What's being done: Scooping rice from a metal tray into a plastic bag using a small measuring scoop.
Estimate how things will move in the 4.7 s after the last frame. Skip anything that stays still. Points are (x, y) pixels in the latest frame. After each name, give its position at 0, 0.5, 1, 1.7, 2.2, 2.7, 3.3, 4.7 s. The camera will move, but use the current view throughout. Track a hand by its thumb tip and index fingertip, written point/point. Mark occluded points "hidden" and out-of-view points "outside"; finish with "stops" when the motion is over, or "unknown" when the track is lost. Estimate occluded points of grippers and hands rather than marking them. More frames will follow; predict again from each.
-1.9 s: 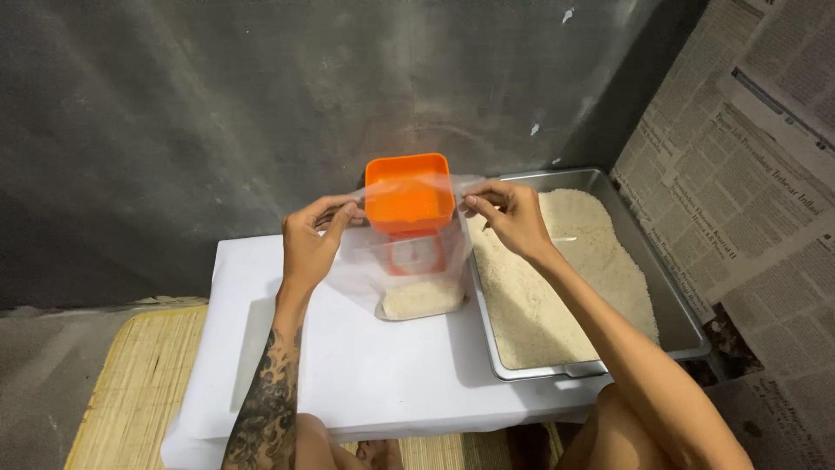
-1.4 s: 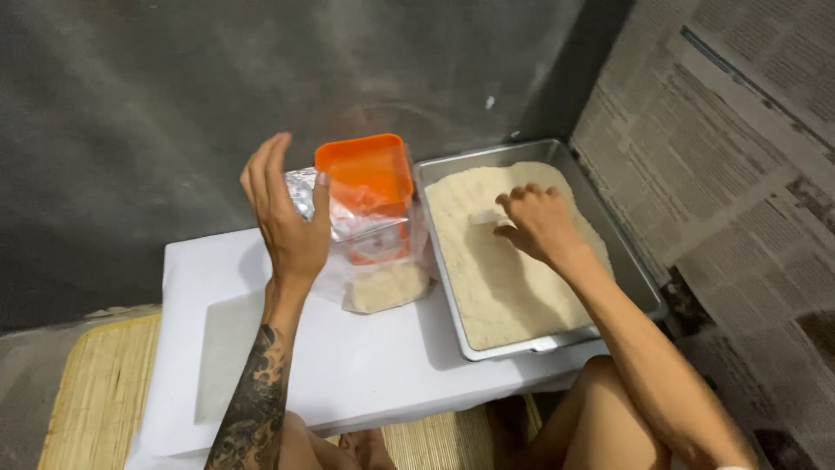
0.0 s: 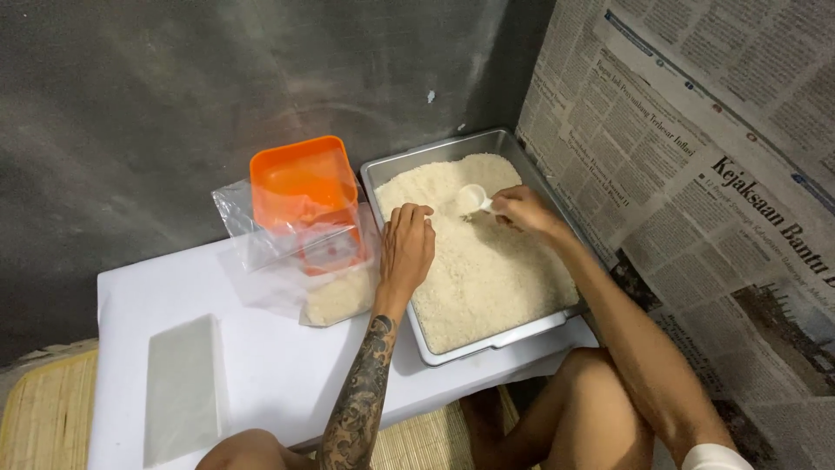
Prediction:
clear plastic bag with rice: (313, 264) (313, 264) (313, 264) (298, 276) stops
small white measuring scoop: (478, 200) (450, 206) (396, 228) (191, 269) outside outside outside hidden
left hand: (425, 219)/(432, 214) (434, 204)/(440, 193) (259, 200)/(241, 170) (240, 212)/(242, 211) (247, 228)/(249, 231) (249, 227)/(250, 230) (263, 226)/(258, 220) (264, 227)/(245, 199)
right hand: (496, 205)/(491, 216) (485, 199)/(489, 213) (469, 201)/(457, 207) (438, 161)/(427, 170) (306, 167)/(303, 188) (309, 161)/(304, 180) (312, 186)/(309, 203) (330, 198)/(317, 190)

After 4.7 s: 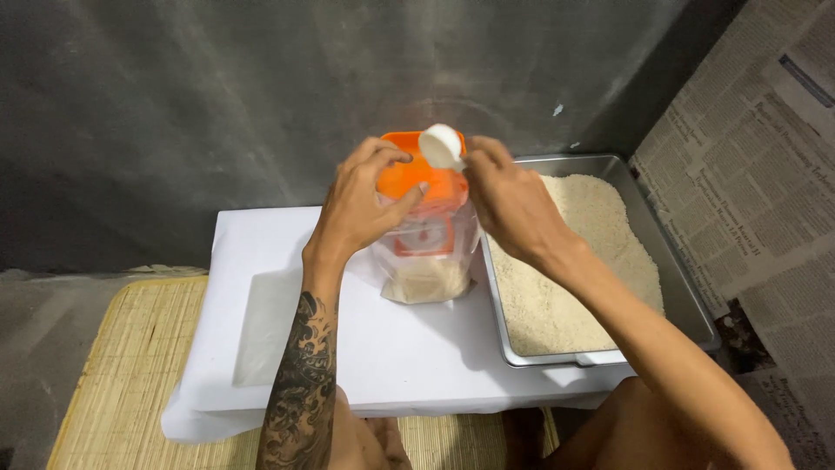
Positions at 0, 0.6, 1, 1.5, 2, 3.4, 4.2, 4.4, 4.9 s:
clear plastic bag with rice: (424, 242) (440, 237) (440, 237) (440, 237) (440, 237) (440, 243) (432, 244) stops
small white measuring scoop: (445, 149) (612, 205) (601, 216) (602, 238) (579, 242) (584, 181) (464, 160) (454, 164) (453, 167)
left hand: (421, 190)/(409, 163) (594, 287)/(609, 273) (649, 294)/(651, 299) (513, 260)/(507, 257) (507, 271)/(508, 260) (441, 191)/(431, 192) (434, 209)/(428, 210) (436, 209)/(430, 212) (439, 209)/(436, 209)
right hand: (480, 178)/(470, 169) (625, 216)/(626, 215) (615, 229)/(615, 227) (610, 230)/(605, 250) (593, 246)/(590, 256) (605, 194)/(593, 201) (496, 165)/(483, 176) (485, 170)/(474, 187) (477, 186)/(483, 184)

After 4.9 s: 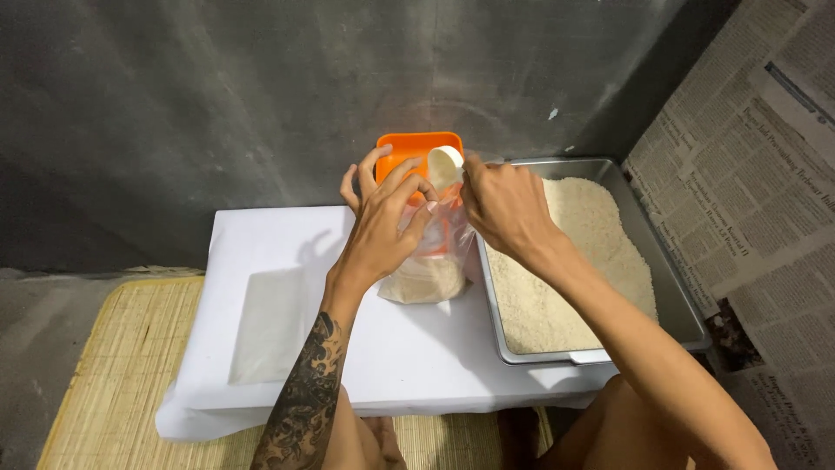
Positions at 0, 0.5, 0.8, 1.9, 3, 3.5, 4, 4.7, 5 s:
small white measuring scoop: (447, 166) (442, 167) (453, 156) (615, 218) (570, 242) (539, 235) (606, 305) (588, 249) (552, 305)
left hand: (434, 207)/(431, 207) (431, 202)/(430, 202) (431, 205)/(426, 203) (530, 248)/(539, 241) (518, 246)/(535, 238) stops
right hand: (472, 184)/(477, 183) (472, 192)/(474, 188) (486, 183)/(486, 178) (628, 242)/(630, 238) (592, 237)/(593, 237) (559, 229)/(564, 228) (624, 290)/(616, 285) (619, 237)/(610, 238) (565, 284)/(559, 284)

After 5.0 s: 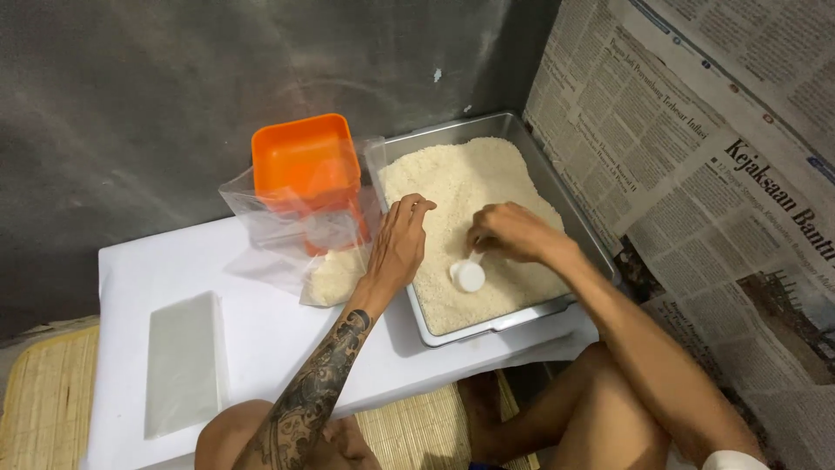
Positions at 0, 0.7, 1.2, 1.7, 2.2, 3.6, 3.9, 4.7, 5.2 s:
clear plastic bag with rice: (309, 238) (309, 238) (309, 238) (309, 238) (309, 238) (316, 243) (317, 242) (327, 242) (309, 237)
small white measuring scoop: (468, 272) (485, 175) (473, 202) (497, 184) (496, 193) (295, 150) (303, 149) (327, 137) (508, 167)
left hand: (417, 223)/(434, 207) (417, 225)/(434, 211) (420, 224)/(437, 208) (423, 223)/(438, 209) (424, 223)/(437, 208) (281, 198)/(273, 201) (280, 204)/(273, 206) (280, 198)/(261, 193) (438, 199)/(438, 176)
right hand: (477, 248)/(472, 248) (507, 175)/(506, 180) (496, 207)/(495, 215) (517, 198)/(513, 198) (514, 194)/(508, 199) (325, 145)/(322, 170) (329, 147)/(343, 160) (370, 159)/(362, 150) (528, 183)/(527, 172)

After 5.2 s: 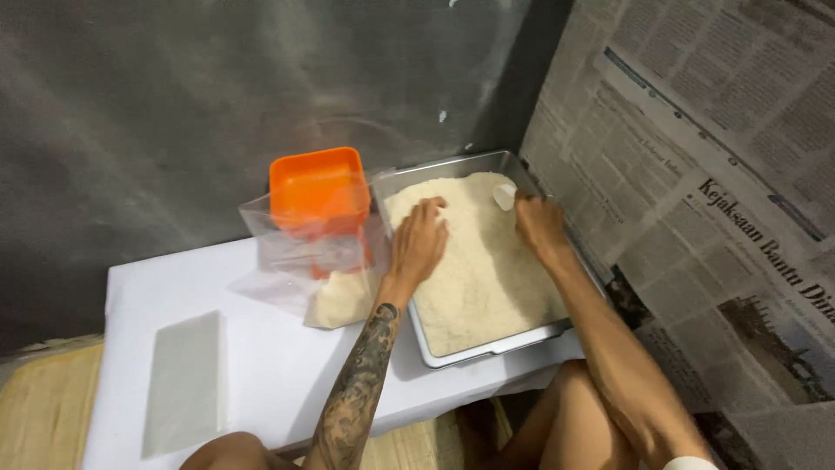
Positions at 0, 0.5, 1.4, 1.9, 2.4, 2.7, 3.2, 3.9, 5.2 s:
small white measuring scoop: (506, 197) (517, 208) (498, 212) (475, 187) (393, 147) (319, 173) (320, 177) (339, 151) (511, 213)
left hand: (442, 224)/(444, 203) (433, 219)/(438, 209) (433, 221)/(438, 214) (439, 186)/(437, 169) (289, 199)/(289, 200) (307, 223)/(290, 186) (308, 222)/(290, 180) (286, 178)/(282, 154) (436, 225)/(440, 217)
right hand: (526, 213)/(524, 203) (529, 221)/(526, 220) (513, 211)/(507, 219) (496, 194)/(489, 205) (425, 153)/(411, 166) (350, 172)/(349, 192) (353, 190)/(352, 180) (376, 174)/(374, 174) (524, 222)/(527, 230)

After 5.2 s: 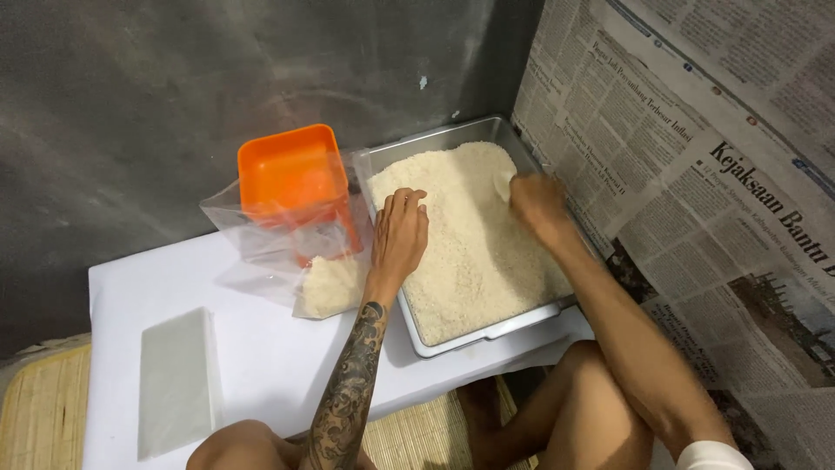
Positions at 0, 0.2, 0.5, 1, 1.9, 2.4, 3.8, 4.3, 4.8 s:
small white measuring scoop: (505, 187) (488, 201) (490, 189) (477, 177) (305, 142) (281, 167) (478, 197) (498, 193) (486, 193)
left hand: (422, 207)/(426, 197) (422, 206)/(425, 197) (422, 205)/(424, 198) (438, 212)/(439, 201) (266, 209)/(264, 210) (266, 212)/(263, 212) (429, 214)/(435, 201) stops
right hand: (519, 196)/(522, 204) (504, 202)/(502, 208) (502, 191)/(502, 198) (494, 184)/(491, 192) (344, 150)/(331, 161) (310, 173)/(319, 168) (494, 209)/(495, 207) (511, 204)/(515, 206) (500, 196)/(501, 202)

